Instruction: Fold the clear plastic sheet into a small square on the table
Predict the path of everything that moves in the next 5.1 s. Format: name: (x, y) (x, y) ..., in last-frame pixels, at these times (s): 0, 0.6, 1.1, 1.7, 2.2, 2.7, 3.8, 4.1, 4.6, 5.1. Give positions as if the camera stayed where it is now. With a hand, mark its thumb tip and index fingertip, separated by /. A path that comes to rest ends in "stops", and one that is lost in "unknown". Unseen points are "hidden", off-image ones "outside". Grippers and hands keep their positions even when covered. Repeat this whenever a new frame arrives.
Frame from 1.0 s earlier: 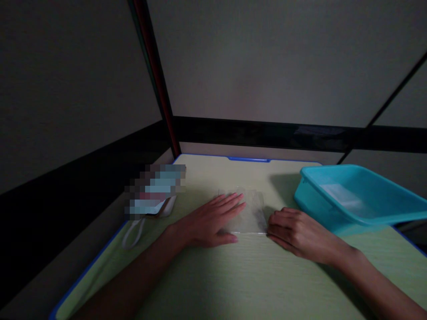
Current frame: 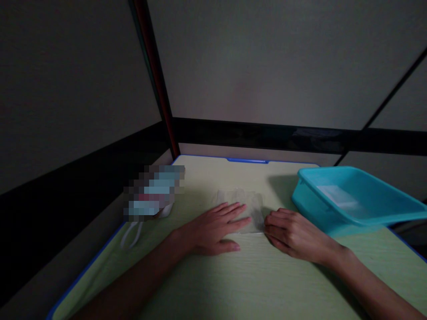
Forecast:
clear plastic sheet: (240, 211) (240, 209) (242, 209) (254, 209) (251, 227) (251, 228) (242, 224) stops
right hand: (269, 235)/(269, 239) (265, 237)/(253, 221) (265, 227)/(251, 222) (280, 201)/(278, 213) (272, 199)/(273, 207) (269, 200)/(271, 207) (265, 244)/(252, 198) (267, 249)/(255, 200) (249, 225)/(245, 197) (249, 225)/(249, 197)

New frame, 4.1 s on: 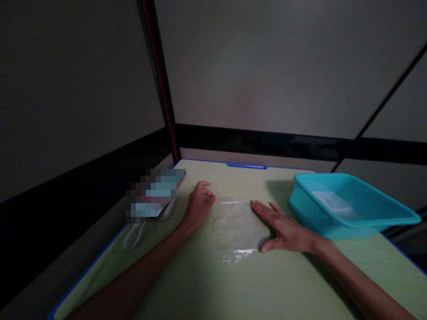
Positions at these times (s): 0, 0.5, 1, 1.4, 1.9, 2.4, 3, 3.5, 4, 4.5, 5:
left hand: (214, 197)/(212, 186) (221, 207)/(228, 197) (222, 208)/(228, 201) (260, 239)/(251, 206) (242, 242)/(234, 204) (230, 206)/(229, 189) (224, 192)/(236, 194) (220, 190)/(240, 202) (222, 193)/(242, 207) stops
right hand: (264, 253)/(253, 205) (246, 229)/(244, 202) (247, 228)/(247, 201) (247, 229)/(246, 203) (247, 229)/(247, 202) (263, 204)/(254, 197) (265, 201)/(258, 211) (273, 244)/(273, 246) (274, 249)/(280, 260) (274, 244)/(278, 254) (277, 244)/(271, 249)

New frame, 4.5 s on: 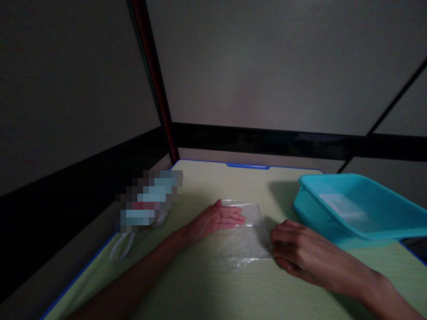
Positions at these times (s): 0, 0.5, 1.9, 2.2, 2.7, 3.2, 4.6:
clear plastic sheet: (243, 234) (242, 231) (239, 218) stops
left hand: (222, 198)/(243, 213) (222, 198)/(243, 213) (224, 195)/(241, 210) (224, 191)/(238, 210) (220, 191)/(225, 201) (213, 192)/(213, 187) (234, 239)/(234, 204)
right hand: (278, 254)/(282, 266) (281, 255)/(274, 261) (261, 218)/(263, 216) (263, 216)/(265, 207) (265, 215)/(264, 207) (258, 217)/(252, 205) (264, 216)/(256, 197)

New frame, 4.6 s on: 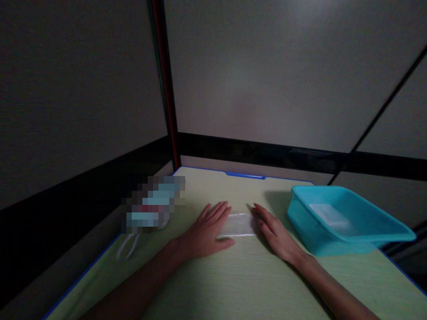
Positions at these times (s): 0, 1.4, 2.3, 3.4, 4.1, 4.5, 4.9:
left hand: (232, 244)/(233, 210) (236, 259)/(255, 235) (240, 273)/(256, 240) (242, 277)/(258, 242) (244, 281)/(258, 240) (244, 282)/(256, 239) (233, 251)/(245, 224)
right hand: (260, 222)/(253, 205) (275, 248)/(258, 251) (273, 249)/(259, 255) (271, 246)/(259, 251) (269, 247)/(253, 247) (270, 248)/(258, 254) (270, 248)/(255, 250)

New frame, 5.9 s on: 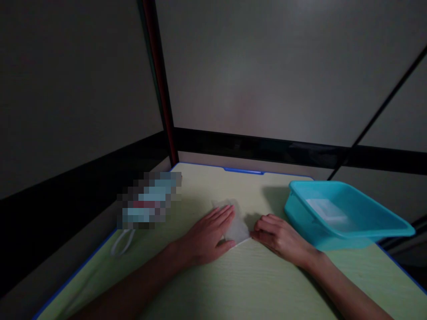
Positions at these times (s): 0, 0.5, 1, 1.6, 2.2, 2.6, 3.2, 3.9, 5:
clear plastic sheet: (233, 223) (233, 224) (235, 226) (237, 225) (239, 215) (238, 215) (233, 215) stops
right hand: (255, 238)/(252, 239) (254, 237)/(255, 242) (256, 243)/(255, 249) (258, 243)/(253, 245) (247, 206)/(248, 207) (250, 206)/(252, 201) (234, 238)/(231, 212) (237, 235)/(234, 208) (236, 235)/(233, 211)

